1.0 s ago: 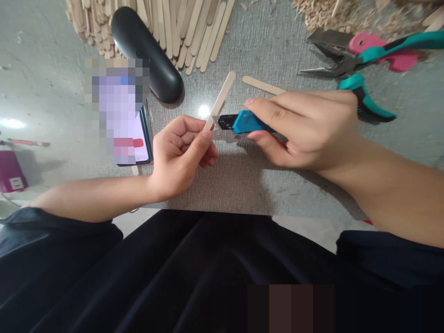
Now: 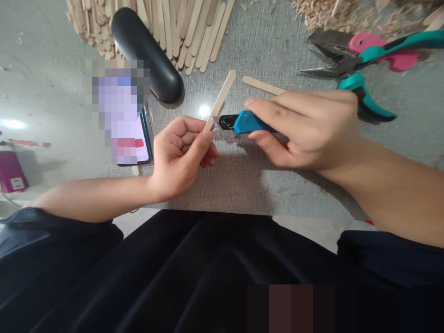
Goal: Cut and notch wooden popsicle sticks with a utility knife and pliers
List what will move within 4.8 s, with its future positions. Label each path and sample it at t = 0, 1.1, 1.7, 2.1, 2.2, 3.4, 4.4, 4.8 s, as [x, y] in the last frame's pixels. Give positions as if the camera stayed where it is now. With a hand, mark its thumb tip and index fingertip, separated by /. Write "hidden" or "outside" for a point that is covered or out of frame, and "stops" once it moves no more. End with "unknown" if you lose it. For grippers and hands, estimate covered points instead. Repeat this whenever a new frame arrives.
blue and black utility knife: [257, 123] [254, 130] [254, 124] [255, 125] [255, 126] [255, 125] [255, 127] [261, 113]
right hand: [249, 138]/[241, 105] [246, 143]/[233, 111] [251, 136]/[242, 97] [249, 139]/[233, 104] [248, 139]/[233, 103] [249, 138]/[232, 105] [251, 140]/[239, 107] [257, 127]/[242, 94]

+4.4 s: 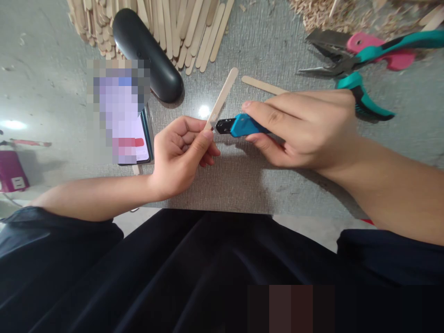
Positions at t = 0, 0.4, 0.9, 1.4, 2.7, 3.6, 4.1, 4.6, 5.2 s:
blue and black utility knife: [254, 126] [260, 112] [259, 115] [263, 110] [256, 148] [257, 166] [257, 170] [261, 174] [267, 180]
notched wooden popsicle stick: [222, 98] [220, 103] [220, 102] [220, 102] [214, 139] [221, 123] [224, 128] [227, 128] [230, 134]
left hand: [225, 126]/[210, 136] [224, 128]/[210, 136] [225, 129]/[210, 136] [221, 130]/[211, 136] [234, 154]/[227, 156] [232, 141]/[218, 155] [230, 145]/[220, 156] [228, 146]/[221, 156] [226, 150]/[224, 160]
right hand: [250, 139]/[239, 107] [256, 126]/[242, 93] [252, 131]/[242, 98] [253, 126]/[245, 88] [216, 175]/[236, 167] [229, 163]/[226, 146] [231, 164]/[218, 151] [233, 164]/[216, 154] [233, 168]/[221, 165]

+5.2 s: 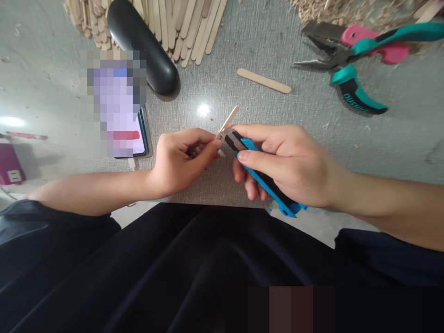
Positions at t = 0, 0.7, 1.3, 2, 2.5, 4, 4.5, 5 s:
blue and black utility knife: [261, 172] [264, 173] [265, 173] [254, 163] [250, 161] [260, 144] [273, 77] [264, 63]
notched wooden popsicle stick: [225, 126] [225, 128] [223, 121] [223, 118] [223, 117] [222, 118] [241, 161] [219, 164]
wooden popsicle stick: [264, 80] [264, 80] [264, 80] [264, 80] [264, 80] hidden [252, 75] [252, 68]
left hand: [221, 142]/[219, 152] [221, 142]/[217, 153] [230, 139]/[216, 152] [238, 136]/[216, 148] [235, 134]/[215, 146] [237, 133]/[213, 145] [227, 158]/[216, 164] [206, 148]/[204, 153]
right hand: [228, 161]/[216, 157] [227, 162]/[225, 162] [225, 158]/[215, 153] [229, 153]/[209, 142] [226, 154]/[210, 146] [230, 129]/[219, 115] [262, 88]/[262, 85] [263, 81]/[259, 83]

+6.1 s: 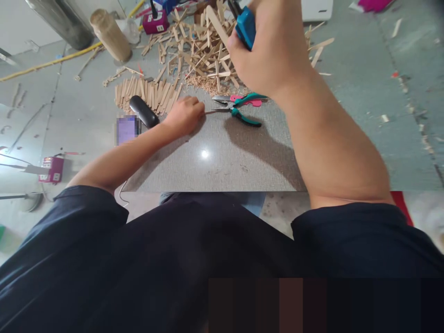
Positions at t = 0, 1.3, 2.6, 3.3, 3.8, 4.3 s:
blue and black utility knife: [245, 26] [241, 30] [203, 136] [208, 135] [209, 116] [215, 145]
notched wooden popsicle stick: [210, 112] [245, 144] [181, 122] stops
wooden popsicle stick: [219, 28] [213, 33] [194, 146] stops
left hand: [199, 113]/[202, 117] [236, 138]/[237, 142] [194, 199]/[198, 157] [190, 201]/[204, 161] [190, 200]/[205, 159] [190, 206]/[207, 161]
right hand: [233, 43]/[248, 38] [234, 43]/[245, 38] [199, 148]/[203, 147] [197, 147]/[198, 135] [201, 108]/[199, 97] [196, 151]/[204, 137]

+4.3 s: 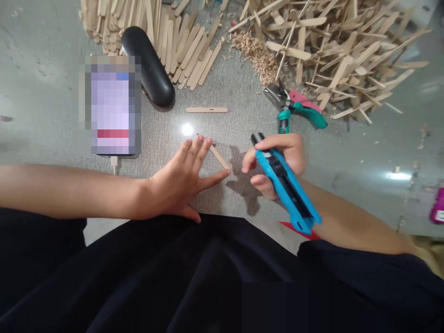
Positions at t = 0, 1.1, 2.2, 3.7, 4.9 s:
blue and black utility knife: [286, 185] [274, 181] [269, 180] [267, 182] [265, 183]
right hand: [246, 182]/[254, 154] [234, 173]/[222, 159] [232, 170]/[231, 159] stops

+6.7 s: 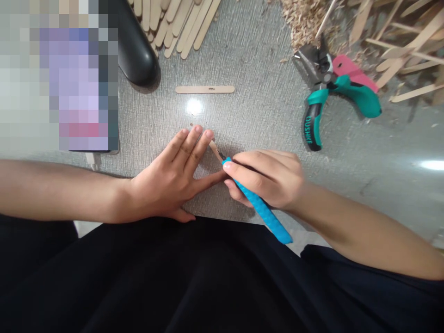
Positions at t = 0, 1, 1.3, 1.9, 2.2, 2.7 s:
blue and black utility knife: [258, 202] [261, 200] [262, 200] [264, 203] [265, 203] [272, 203]
right hand: [228, 177]/[223, 171] [227, 177]/[224, 170] [227, 177]/[224, 169] [226, 176]/[222, 167] [222, 171]/[223, 167] [228, 167]/[222, 164]

